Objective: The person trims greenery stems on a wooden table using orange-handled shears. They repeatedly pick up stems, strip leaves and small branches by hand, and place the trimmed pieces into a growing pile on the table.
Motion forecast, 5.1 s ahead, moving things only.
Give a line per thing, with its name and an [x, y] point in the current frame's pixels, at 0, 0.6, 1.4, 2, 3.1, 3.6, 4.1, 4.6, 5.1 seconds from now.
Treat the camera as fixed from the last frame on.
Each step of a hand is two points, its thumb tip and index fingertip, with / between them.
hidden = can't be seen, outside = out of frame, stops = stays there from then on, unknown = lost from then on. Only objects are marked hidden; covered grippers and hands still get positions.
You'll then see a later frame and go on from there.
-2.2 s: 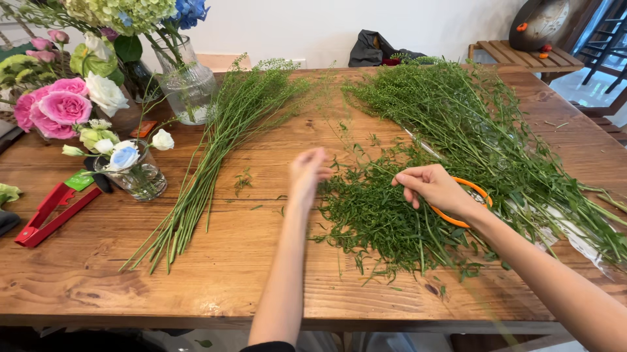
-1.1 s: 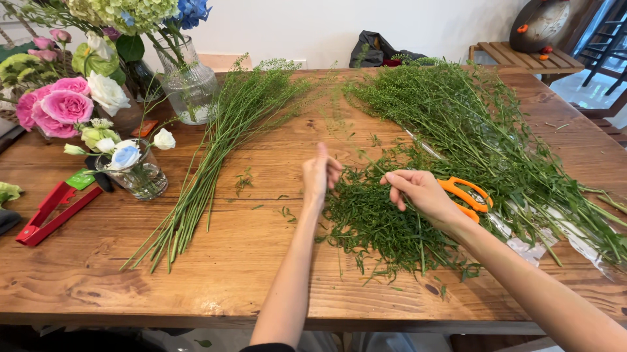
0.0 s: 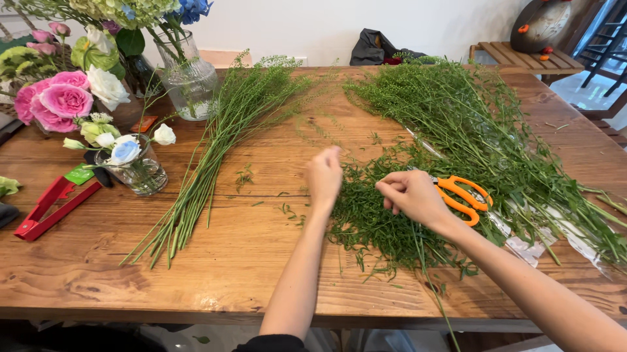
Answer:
thin green stem with wispy seed tips: [401, 198] [415, 198] [413, 196] [421, 158] [202, 165] hidden hidden hidden hidden
long branching leafy green stem: hidden hidden hidden hidden hidden [494, 154] [551, 115] [461, 99] [408, 144]
left hand: [336, 151]/[344, 158] [314, 141]/[323, 161] [323, 138]/[331, 149] [401, 196]/[415, 206] [182, 198]/[179, 183] [203, 163]/[209, 158] [303, 139]/[309, 134] [413, 67]/[393, 62] [339, 115]/[340, 108]
right hand: [379, 187]/[375, 190] [399, 184]/[391, 185] [397, 181]/[389, 183] [420, 132]/[413, 148] [500, 177]/[502, 175] [483, 157]/[483, 156] [561, 115]/[555, 110] [520, 142]/[522, 131] [406, 149]/[408, 120]

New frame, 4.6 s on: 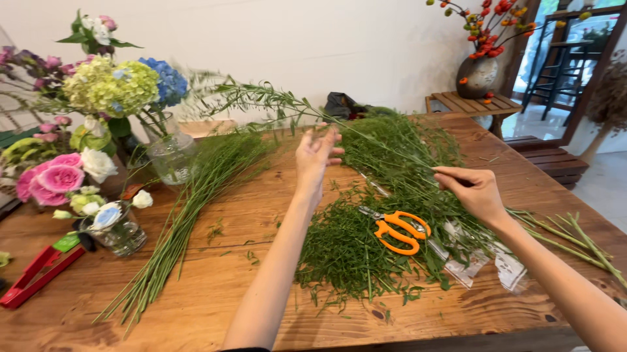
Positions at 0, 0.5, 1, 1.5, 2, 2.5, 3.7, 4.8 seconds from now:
long branching leafy green stem: [384, 148] [351, 188] [344, 198] [337, 202] [381, 222] [357, 217] [360, 223] [352, 226]
left hand: [335, 129]/[326, 125] [292, 169]/[293, 164] [249, 184]/[252, 181] [253, 182]/[251, 181] [368, 215]/[373, 221] [297, 187]/[306, 188] [295, 184]/[301, 176] [286, 186]/[299, 194]
right hand: [436, 177]/[434, 168] [345, 192]/[346, 168] [362, 203]/[365, 207] [466, 182]/[457, 170] [332, 162]/[325, 170] [313, 176]/[304, 194] [318, 193]/[311, 198] [292, 195]/[291, 203]

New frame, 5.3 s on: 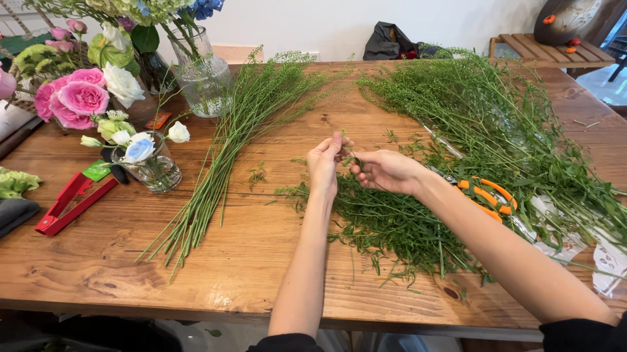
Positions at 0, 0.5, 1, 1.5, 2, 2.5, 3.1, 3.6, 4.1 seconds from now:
long branching leafy green stem: [416, 191] [419, 194] [406, 202] [402, 198] [413, 176] [426, 180] [410, 190] [405, 184] [401, 192]
left hand: [340, 132]/[347, 137] [361, 141]/[362, 143] [320, 126]/[331, 132] [323, 127]/[332, 130] [258, 129]/[267, 125] [328, 129]/[332, 123] [303, 126]/[316, 120] [302, 125]/[315, 118] [296, 132]/[314, 147]
right hand: [351, 155]/[348, 164] [366, 151]/[362, 157] [411, 164]/[417, 165] [324, 152]/[324, 145] [389, 163]/[389, 168] [403, 175]/[400, 163] [334, 143]/[327, 145] [311, 138]/[307, 137] [333, 157]/[332, 161]

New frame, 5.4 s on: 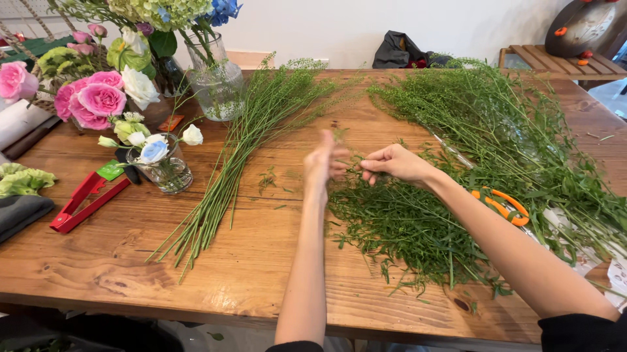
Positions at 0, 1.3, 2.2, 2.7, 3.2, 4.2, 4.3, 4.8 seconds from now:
long branching leafy green stem: [421, 196] [449, 190] [435, 210] [433, 211] [452, 205] [440, 195] [435, 195] [429, 198]
left hand: [329, 130]/[345, 141] [307, 132]/[322, 165] [355, 142]/[373, 147] [310, 131]/[338, 134] [390, 157]/[385, 163] [344, 140]/[357, 136] [342, 142]/[354, 138] [334, 144]/[351, 147]
right hand: [361, 166]/[358, 173] [415, 163]/[410, 166] [363, 169]/[364, 168] [409, 187]/[409, 175] [424, 176]/[415, 165] [367, 154]/[361, 149] [363, 149]/[355, 145] [351, 162]/[347, 163]

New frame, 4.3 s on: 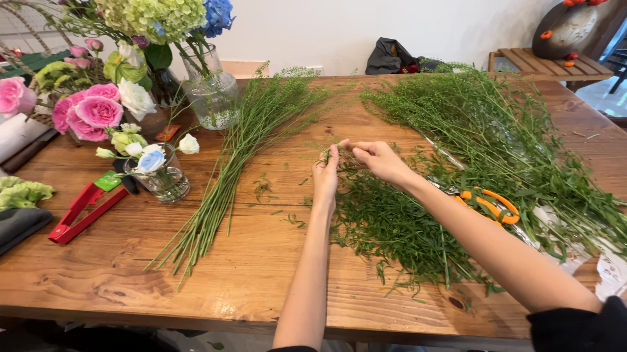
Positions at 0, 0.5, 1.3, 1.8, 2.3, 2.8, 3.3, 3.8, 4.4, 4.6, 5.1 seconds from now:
long branching leafy green stem: [426, 194] [421, 197] [422, 201] [425, 213] [427, 212] [428, 213] [431, 217] stops
left hand: [334, 145]/[346, 140] [326, 147]/[344, 149] [326, 141]/[349, 147] [309, 142]/[334, 144] [362, 168]/[364, 150] [317, 144]/[327, 152] [318, 138]/[313, 142] [312, 150]/[310, 160] [300, 153]/[312, 170] [309, 144]/[323, 167] [318, 144]/[329, 163]
right hand: [355, 151]/[348, 148] [344, 164]/[340, 165] [345, 175]/[348, 181] [380, 191]/[383, 190] [387, 190]/[395, 191] [389, 190]/[403, 190] [393, 186]/[399, 187] [396, 187]/[402, 187] stops

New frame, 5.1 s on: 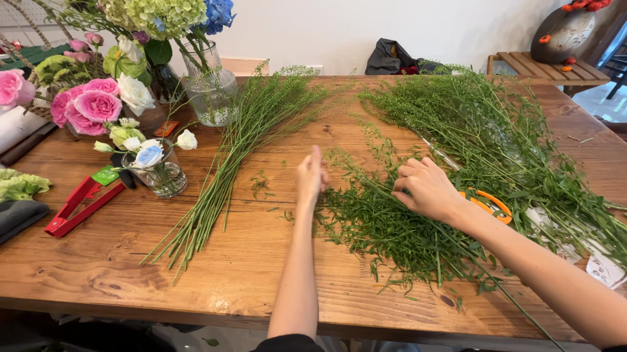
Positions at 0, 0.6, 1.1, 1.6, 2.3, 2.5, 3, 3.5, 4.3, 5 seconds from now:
long branching leafy green stem: [428, 225] [423, 228] [409, 235] [405, 236] [405, 241] [409, 240] [415, 242] [414, 240] [415, 242] [430, 205]
left hand: [318, 146]/[328, 165] [321, 152]/[326, 165] [340, 154]/[343, 155] [336, 147]/[342, 154] [335, 149]/[343, 155] [318, 147]/[326, 153] [337, 166]/[339, 141] [334, 153]/[337, 152] [334, 154]/[340, 145] [312, 139]/[313, 143]
right hand: [397, 193]/[403, 193] [389, 194]/[395, 194] [365, 215]/[368, 206] [356, 149]/[348, 153] [349, 181]/[348, 185] [361, 203]/[361, 207] [376, 203]/[377, 210] [374, 199]/[373, 207] [375, 204]/[375, 212] [390, 171]/[385, 174]

